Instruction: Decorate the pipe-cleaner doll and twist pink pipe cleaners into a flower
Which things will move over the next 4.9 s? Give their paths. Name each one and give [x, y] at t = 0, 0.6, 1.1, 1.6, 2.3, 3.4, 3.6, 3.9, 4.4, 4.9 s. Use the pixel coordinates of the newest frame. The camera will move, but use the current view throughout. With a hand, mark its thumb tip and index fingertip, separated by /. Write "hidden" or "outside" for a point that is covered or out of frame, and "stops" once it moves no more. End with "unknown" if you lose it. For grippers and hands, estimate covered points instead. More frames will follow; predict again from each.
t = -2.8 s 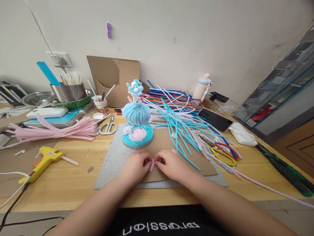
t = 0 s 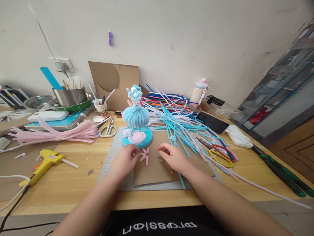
small pink pipe-cleaner flower: [145, 155] [151, 167] [147, 167] [147, 167] [154, 151] [151, 163] [151, 163] [151, 164] [151, 156] [151, 158]
yellow hot glue gun: [48, 163] [48, 163] [45, 163] [38, 165] [112, 176] [123, 187] [123, 187] [123, 187] [122, 186] [128, 193]
left hand: [141, 153]/[141, 155] [145, 163]/[148, 165] [55, 166]/[35, 169] [51, 162]/[42, 165] [114, 181]/[129, 183] [122, 181]/[130, 197] [122, 181]/[130, 196] [123, 180]/[131, 196] [121, 181]/[134, 192] [138, 195]/[135, 188]
right hand: [159, 152]/[158, 152] [156, 167]/[153, 165] [154, 167]/[155, 169] [154, 166]/[156, 169] [159, 154]/[160, 157] [158, 163]/[158, 167] [158, 163]/[158, 167] [157, 163]/[157, 167] [157, 158]/[158, 163] [155, 162]/[160, 165]

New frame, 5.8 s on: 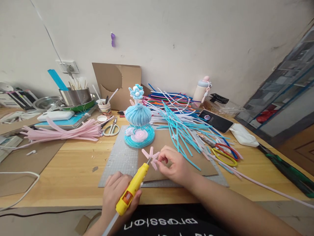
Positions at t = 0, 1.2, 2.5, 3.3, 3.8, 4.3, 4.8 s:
yellow hot glue gun: [132, 188] [131, 188] [94, 160] [87, 166] [87, 166] [81, 162] [76, 165]
left hand: [138, 187]/[135, 189] [136, 187]/[136, 186] [97, 164]/[93, 163] [147, 159]/[150, 161] [140, 161]/[144, 161] [79, 168]/[68, 177] [150, 161]/[152, 164]

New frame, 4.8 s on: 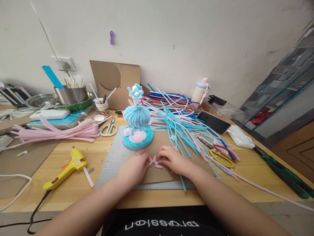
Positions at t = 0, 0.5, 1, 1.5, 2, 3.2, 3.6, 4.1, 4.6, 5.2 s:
right hand: [158, 162]/[159, 162] [157, 164]/[156, 165] [156, 164]/[155, 166] [155, 165]/[155, 166] [156, 163]/[154, 165] [156, 165]/[155, 167] stops

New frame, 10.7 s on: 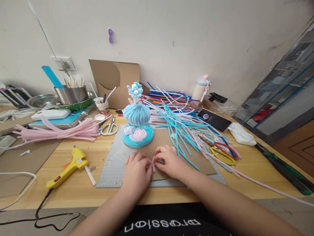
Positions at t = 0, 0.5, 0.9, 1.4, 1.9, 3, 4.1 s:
small pink pipe-cleaner flower: [153, 164] [153, 165] [153, 165] [153, 165] [153, 165] [150, 166] [155, 150]
left hand: [150, 165]/[151, 168] [150, 165]/[152, 168] [151, 165]/[152, 168] [150, 165]/[152, 169] [150, 165]/[152, 168] [148, 167]/[149, 169] [154, 144]/[154, 146]
right hand: [155, 164]/[155, 165] [155, 164]/[155, 166] [155, 164]/[155, 166] [155, 164]/[155, 166] [155, 164]/[154, 165] [153, 166]/[153, 167] [160, 150]/[160, 154]

